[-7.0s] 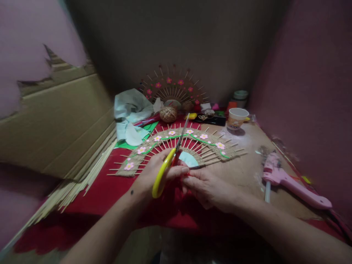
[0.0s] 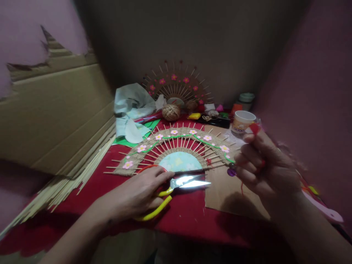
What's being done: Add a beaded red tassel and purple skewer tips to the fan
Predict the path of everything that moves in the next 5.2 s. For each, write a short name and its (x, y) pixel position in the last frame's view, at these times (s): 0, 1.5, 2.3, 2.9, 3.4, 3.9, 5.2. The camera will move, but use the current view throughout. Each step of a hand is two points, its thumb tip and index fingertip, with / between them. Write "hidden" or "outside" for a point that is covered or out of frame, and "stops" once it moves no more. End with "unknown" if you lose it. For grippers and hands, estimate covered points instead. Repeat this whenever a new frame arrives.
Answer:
beaded red tassel: (239, 163) (220, 168) (226, 164) (220, 169) (213, 141) (165, 114) (179, 122)
left hand: (163, 196)/(175, 182) (179, 180)/(182, 183) (224, 181)/(232, 184) (212, 136)/(207, 134) (152, 56)/(150, 55) unknown
right hand: (252, 136)/(248, 141) (225, 144)/(224, 143) (220, 146)/(218, 144) (220, 145)/(217, 144) (222, 147)/(224, 146) (215, 154)/(216, 152) (200, 172)/(192, 166)

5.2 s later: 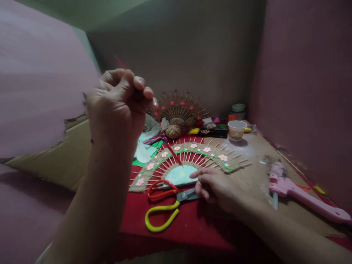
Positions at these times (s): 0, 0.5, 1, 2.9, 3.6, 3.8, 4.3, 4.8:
scissors with red and yellow handles: (173, 200) (173, 200) (173, 200) (119, 183) (123, 170) (126, 167) (124, 170) (124, 170)
beaded red tassel: (167, 143) (193, 154) (193, 172) (209, 192) (207, 196) (207, 197) (197, 193) (199, 196)
left hand: (135, 79)/(131, 79) (171, 90)/(163, 94) (168, 117)/(163, 118) (117, 195)/(117, 181) (123, 176)/(120, 175) (126, 172)/(124, 170) (180, 166)/(190, 153) (191, 171)/(196, 172)
right hand: (198, 181)/(192, 176) (195, 146)/(188, 138) (193, 164)/(184, 164) (202, 163)/(203, 162) unknown

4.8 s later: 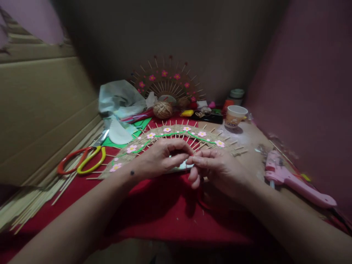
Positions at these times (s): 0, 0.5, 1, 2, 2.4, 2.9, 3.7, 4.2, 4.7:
left hand: (189, 157)/(194, 159) (182, 157)/(182, 156) (182, 161)/(182, 162) (191, 159)/(195, 156) (192, 164)/(196, 159) (194, 166)/(197, 153) (189, 164)/(188, 168) (186, 171)/(182, 175) (191, 169)/(191, 173)
right hand: (191, 160)/(192, 166) (190, 163)/(189, 165) (192, 165)/(193, 164) (194, 161)/(196, 166) (193, 160)/(196, 168) (191, 159)/(195, 169) (187, 170)/(192, 176) (188, 170)/(193, 175) (187, 181)/(191, 186)

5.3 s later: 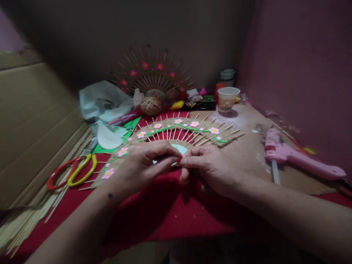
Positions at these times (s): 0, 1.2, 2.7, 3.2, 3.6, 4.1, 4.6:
left hand: (176, 160)/(181, 162) (170, 167)/(170, 171) (182, 167)/(178, 173) (177, 160)/(173, 168) (177, 158)/(174, 166) (179, 166)/(182, 166) (176, 160)/(173, 167)
right hand: (180, 162)/(184, 168) (181, 157)/(186, 162) (179, 156)/(185, 162) (176, 166)/(182, 173) (176, 165)/(181, 172) (178, 172)/(184, 175) (180, 169)/(182, 174)

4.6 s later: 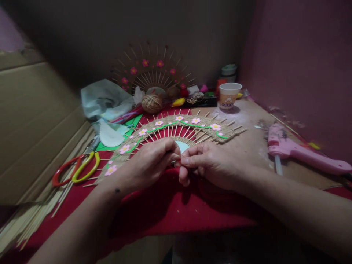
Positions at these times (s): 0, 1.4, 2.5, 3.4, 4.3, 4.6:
left hand: (178, 155)/(175, 162) (173, 152)/(173, 157) (176, 156)/(179, 160) (181, 156)/(187, 148) (187, 158)/(192, 143) (183, 152)/(186, 144)
right hand: (182, 165)/(184, 169) (180, 158)/(184, 164) (180, 160)/(184, 169) (184, 150)/(187, 157) (188, 148)/(189, 155) (187, 145)/(189, 155)

